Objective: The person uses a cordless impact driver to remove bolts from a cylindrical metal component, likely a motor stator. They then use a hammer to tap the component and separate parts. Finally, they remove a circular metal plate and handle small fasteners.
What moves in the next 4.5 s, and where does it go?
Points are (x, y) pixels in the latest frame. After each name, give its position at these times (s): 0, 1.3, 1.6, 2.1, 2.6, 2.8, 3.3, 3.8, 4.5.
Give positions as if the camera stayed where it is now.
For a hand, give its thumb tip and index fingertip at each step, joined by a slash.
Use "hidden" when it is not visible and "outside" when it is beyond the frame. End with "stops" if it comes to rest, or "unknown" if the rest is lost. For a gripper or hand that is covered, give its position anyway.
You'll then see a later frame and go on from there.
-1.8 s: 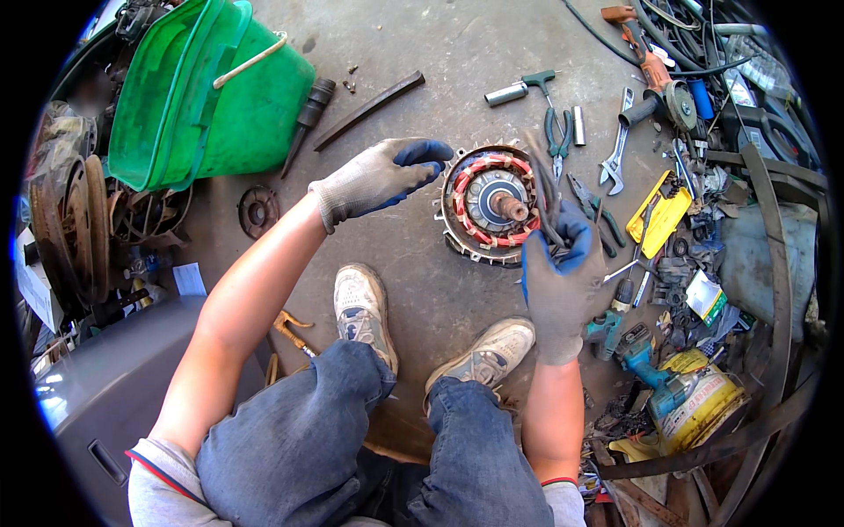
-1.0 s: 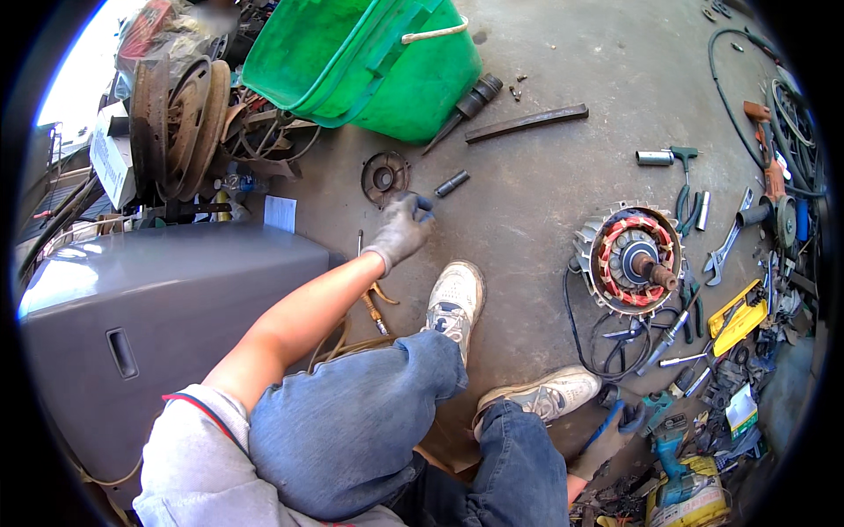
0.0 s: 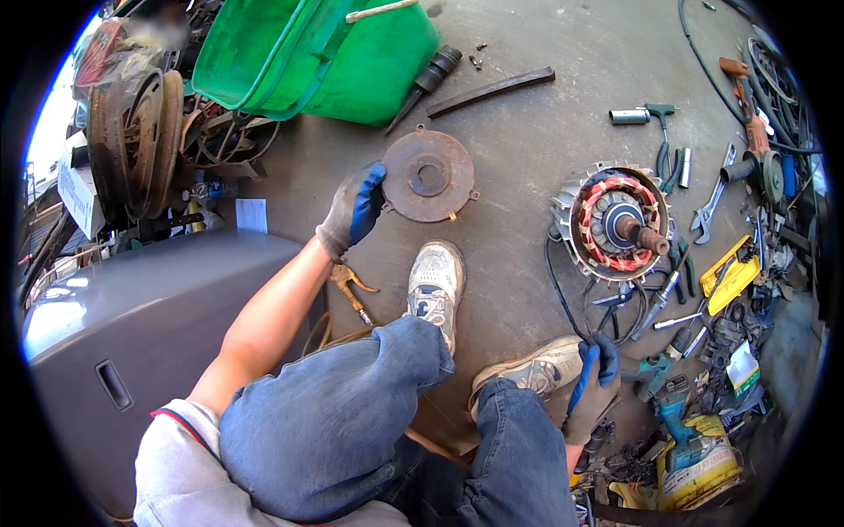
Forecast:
rusty round metal end plate: (427, 175) (434, 186) (418, 122) (605, 236) (744, 156) (700, 114) (669, 44) (690, 84) (764, 156)
orange air blow gun: (346, 279) (346, 279) (346, 279) (346, 279) (353, 263) (326, 238) (322, 330) (270, 486) (334, 271)
left hand: (382, 176)/(392, 173) (410, 187)/(419, 173) (375, 154)/(377, 117) (477, 248)/(440, 129) (380, 256)/(373, 257) (364, 228)/(365, 216) (414, 254)/(388, 244) (430, 294)/(383, 288) (365, 263)/(364, 268)
right hand: (597, 349)/(599, 338) (564, 364)/(575, 347) (631, 437)/(631, 424) (707, 217)/(646, 209) (791, 160)/(744, 149) (731, 108)/(699, 119) (693, 45)/(668, 51) (711, 84)/(699, 101) (786, 176)/(773, 168)

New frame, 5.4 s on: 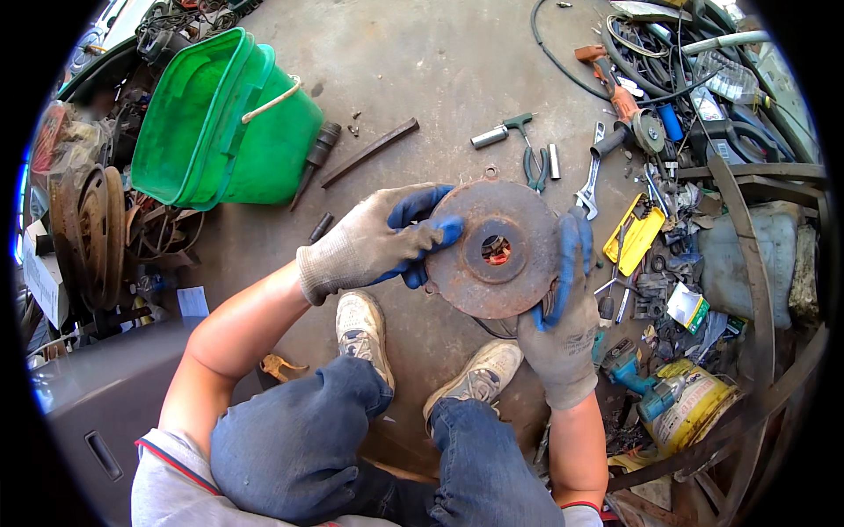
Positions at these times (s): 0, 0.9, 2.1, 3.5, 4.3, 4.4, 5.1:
rusty round metal end plate: (494, 249) (483, 231) stops
heavy hammer: hidden hidden hidden hidden (484, 304) (504, 344) (464, 271)
left hand: (467, 230)/(465, 206) (458, 214)/(452, 186) (489, 185)/(495, 174) (490, 179)/(490, 171) (483, 200)/(510, 181) (486, 198)/(513, 180) (477, 199)/(507, 176)
right hand: (531, 287)/(570, 219) (512, 278)/(532, 216) (506, 236)/(538, 200) (505, 451)/(510, 446) (481, 357)/(508, 311) (492, 364)/(521, 315) (469, 329)/(490, 295)

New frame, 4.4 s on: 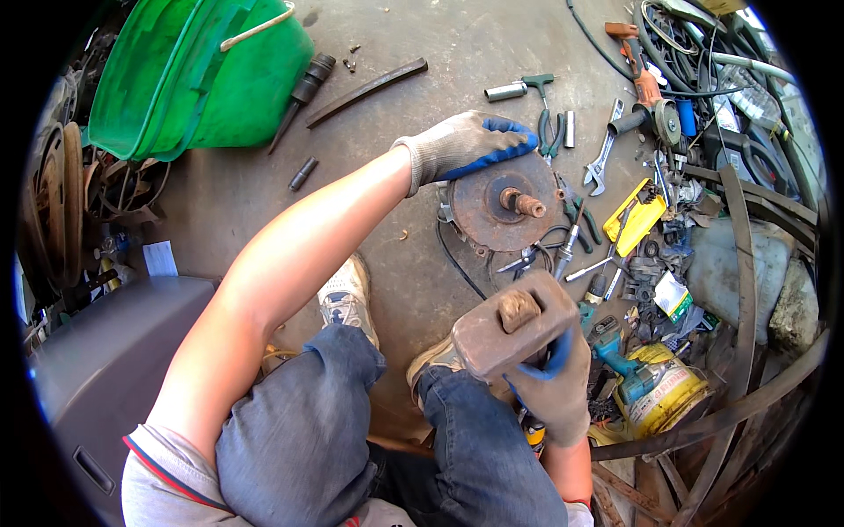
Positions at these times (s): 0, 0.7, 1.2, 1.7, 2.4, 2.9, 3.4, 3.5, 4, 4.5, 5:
heavy hammer: (517, 329) (477, 243) (618, 212) (563, 309) (604, 219) (542, 293) (539, 288) (634, 295) (579, 248) (485, 250) (629, 216)
left hand: (501, 161)/(534, 146) (491, 160)/(528, 141) (509, 155)/(529, 144) (509, 150)/(527, 142) (514, 159)/(524, 142) (518, 152)/(524, 144) (509, 156)/(518, 139) (517, 151)/(526, 140) (503, 150)/(525, 139) (511, 147)/(527, 142) (511, 144)/(524, 141)
right hand: (503, 350)/(538, 299) (478, 309)/(504, 273) (576, 277)/(610, 245) (530, 368)/(568, 324) (573, 284)/(593, 256) (520, 368)/(552, 320) (522, 360)/(549, 311) (579, 356)/(616, 321) (553, 303)/(581, 268) (492, 315)/(514, 282) (582, 285)/(598, 256)

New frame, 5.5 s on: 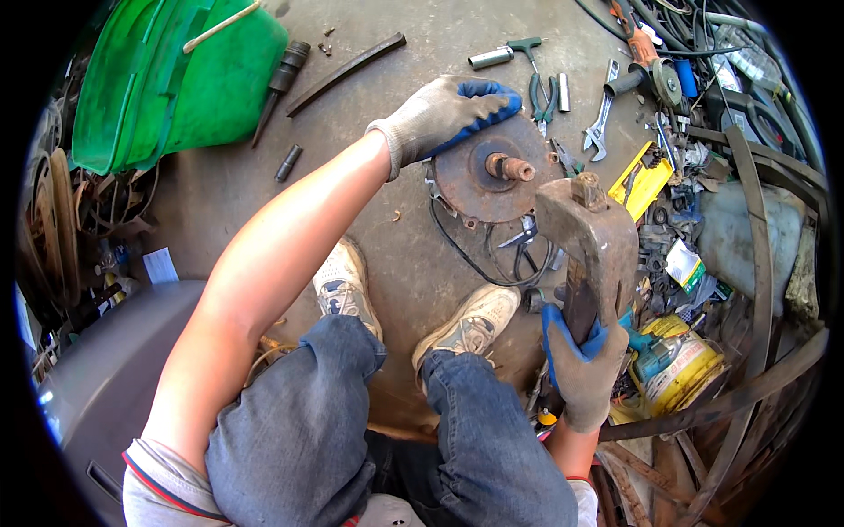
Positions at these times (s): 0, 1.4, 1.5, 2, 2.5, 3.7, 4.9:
small bolt: (324, 49) (326, 45) (327, 44) (372, 164) (448, 268) (556, 148) (550, 158)
left hand: (499, 114)/(516, 103) (333, 49)/(330, 44) (335, 54)/(328, 48) (353, 157)/(368, 136) (420, 272)/(435, 259) (386, 120)/(407, 121) (462, 135)/(459, 107)
right hand: (553, 313)/(579, 277) (495, 383)/(501, 382) (498, 383)/(502, 381) (541, 329)/(551, 298) (442, 305)/(452, 271) (571, 170)/(566, 144) (558, 171)/(565, 153)

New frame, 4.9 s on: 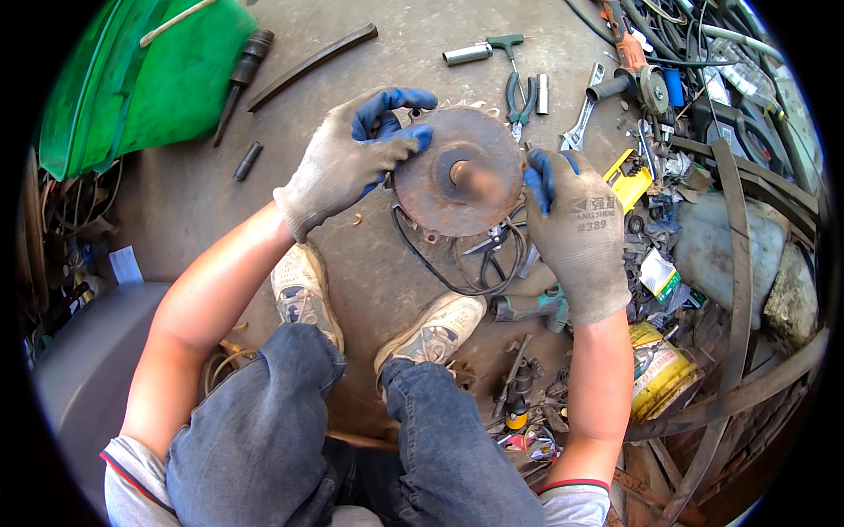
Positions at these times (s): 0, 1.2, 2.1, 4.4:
small bolt: hidden hidden (392, 207) (464, 244)
left hand: (430, 138)/(429, 106) (436, 134)/(436, 107) (384, 224)/(402, 199) (406, 121)/(428, 99)
right hand: (534, 180)/(543, 161) (532, 161)/(554, 174) (398, 267)/(417, 223) (468, 283)/(475, 248)

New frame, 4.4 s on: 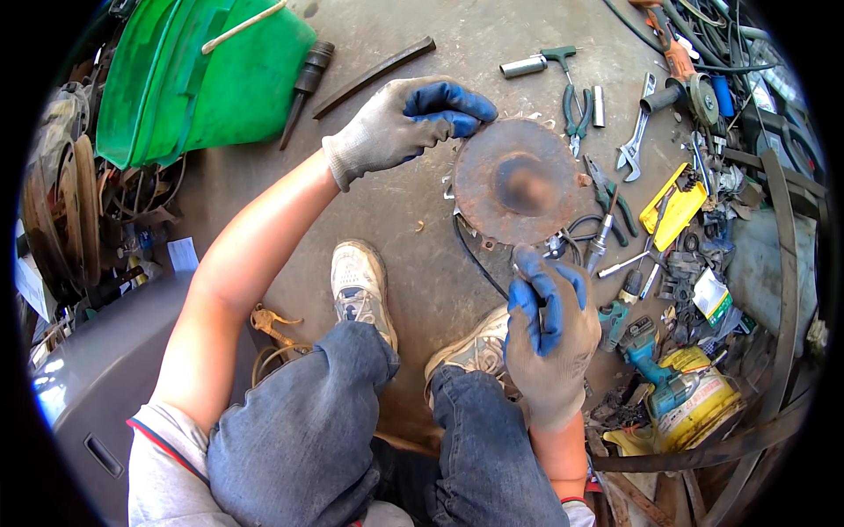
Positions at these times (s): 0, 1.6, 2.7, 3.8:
small bolt: (520, 253) (517, 250) (494, 256) (494, 243)
small bolt: (485, 121) (526, 127) (503, 129) (490, 128)
left hand: (466, 132)/(487, 111) (513, 139)/(532, 118) (487, 146)/(512, 112) (478, 135)/(498, 115)
right hand: (522, 291)/(530, 257) (523, 260)/(547, 272) (493, 255)/(517, 266) (485, 252)/(503, 260)

